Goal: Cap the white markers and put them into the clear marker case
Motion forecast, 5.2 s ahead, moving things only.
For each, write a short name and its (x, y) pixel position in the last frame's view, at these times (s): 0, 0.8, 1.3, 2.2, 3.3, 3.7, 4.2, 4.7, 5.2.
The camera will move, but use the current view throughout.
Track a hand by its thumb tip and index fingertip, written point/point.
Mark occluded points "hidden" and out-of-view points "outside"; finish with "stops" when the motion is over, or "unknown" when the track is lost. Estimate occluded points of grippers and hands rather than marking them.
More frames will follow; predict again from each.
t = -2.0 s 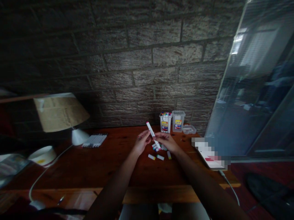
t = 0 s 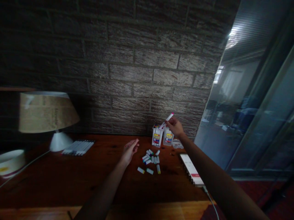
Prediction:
white marker with pink ends: (166, 121) (159, 126) (159, 127) hidden hidden hidden hidden hidden hidden
white marker with green tip: hidden hidden hidden hidden hidden (98, 146) (141, 142) (142, 145) (142, 147)
left hand: (138, 140)/(138, 141) (137, 139)/(138, 141) (137, 139)/(138, 141) (145, 149)/(145, 149) (96, 146)/(94, 149) (104, 148)/(101, 150) (141, 144)/(143, 143) unknown
right hand: (165, 121)/(167, 122) (160, 125)/(160, 127) (164, 126)/(162, 126) (158, 144)/(157, 149) (158, 143)/(157, 149) (159, 143)/(157, 149) (158, 143)/(156, 148) (158, 144)/(156, 148) (156, 151)/(154, 149)

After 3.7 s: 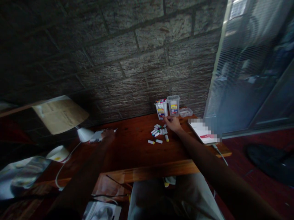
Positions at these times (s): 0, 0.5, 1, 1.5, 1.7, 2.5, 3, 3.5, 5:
white marker with green tip: (112, 131) (145, 120) (146, 122) (147, 124) (147, 124) (144, 123) (144, 122) (144, 123) (148, 123)
left hand: (117, 132)/(116, 134) (146, 121)/(147, 120) unknown
right hand: (163, 116)/(163, 122) (163, 117)/(162, 121) (162, 118)/(162, 121) (163, 124)/(162, 123) (164, 124)/(162, 122) (162, 125)/(162, 124) (163, 123)/(161, 119) (163, 127)/(160, 122) (162, 124)/(162, 125)

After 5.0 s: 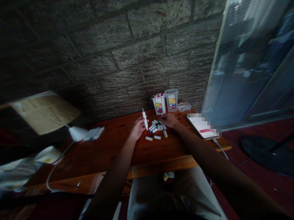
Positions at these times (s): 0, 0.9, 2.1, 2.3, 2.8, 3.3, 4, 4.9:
white marker with green tip: (145, 119) (145, 119) (140, 117) (142, 117) (142, 116) (144, 118) (151, 114) (159, 110)
white marker cap with green end: (159, 121) (156, 121) (153, 119) (152, 118) (152, 117) (151, 118) hidden hidden
right hand: (160, 119)/(159, 120) (159, 122)/(157, 120) (155, 119)/(155, 118) (155, 119)/(154, 119) (155, 118)/(154, 119) (155, 120)/(153, 118) (155, 115)/(154, 119) (159, 109)/(157, 115)

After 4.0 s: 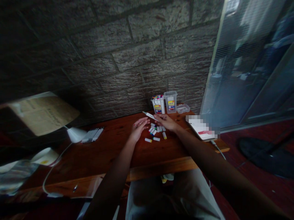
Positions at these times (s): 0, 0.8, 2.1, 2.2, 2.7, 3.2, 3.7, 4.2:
white marker with green tip: (151, 116) (159, 112) (160, 111) (159, 111) (159, 112) stops
right hand: (154, 117)/(154, 121) (158, 111)/(157, 117) (160, 110)/(159, 114) (159, 111)/(158, 115) (157, 113)/(157, 114) (160, 110)/(156, 116) (157, 114)/(155, 115) (158, 113)/(158, 118)

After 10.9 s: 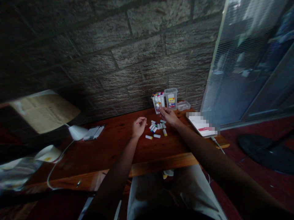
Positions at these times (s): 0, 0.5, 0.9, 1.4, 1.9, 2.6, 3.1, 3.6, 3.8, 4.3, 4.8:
white marker with green tip: (160, 108) (160, 109) (160, 108) (160, 108) (157, 110) (158, 112) (159, 117) (161, 113) (161, 113) (162, 111) (168, 113)
white marker cap with green end: hidden hidden hidden hidden (158, 120) (152, 118) (151, 121) (154, 118) (154, 118) (156, 116) (158, 115)
left hand: (147, 119)/(147, 120) (147, 119)/(147, 120) (147, 119)/(147, 120) (147, 119)/(147, 120) (150, 120)/(149, 118) (152, 121)/(150, 119) (153, 123)/(151, 121) (152, 121)/(152, 121) (153, 122)/(152, 122) (149, 118)/(150, 121) (148, 118)/(149, 121)
right hand: (160, 107)/(159, 112) (159, 108)/(158, 114) (160, 107)/(160, 114) (160, 107)/(162, 115) (156, 114)/(157, 111) (155, 117)/(155, 113) (153, 121)/(153, 118) (155, 115)/(156, 117) (154, 114)/(157, 119) (157, 109)/(157, 115) (157, 113)/(157, 112)

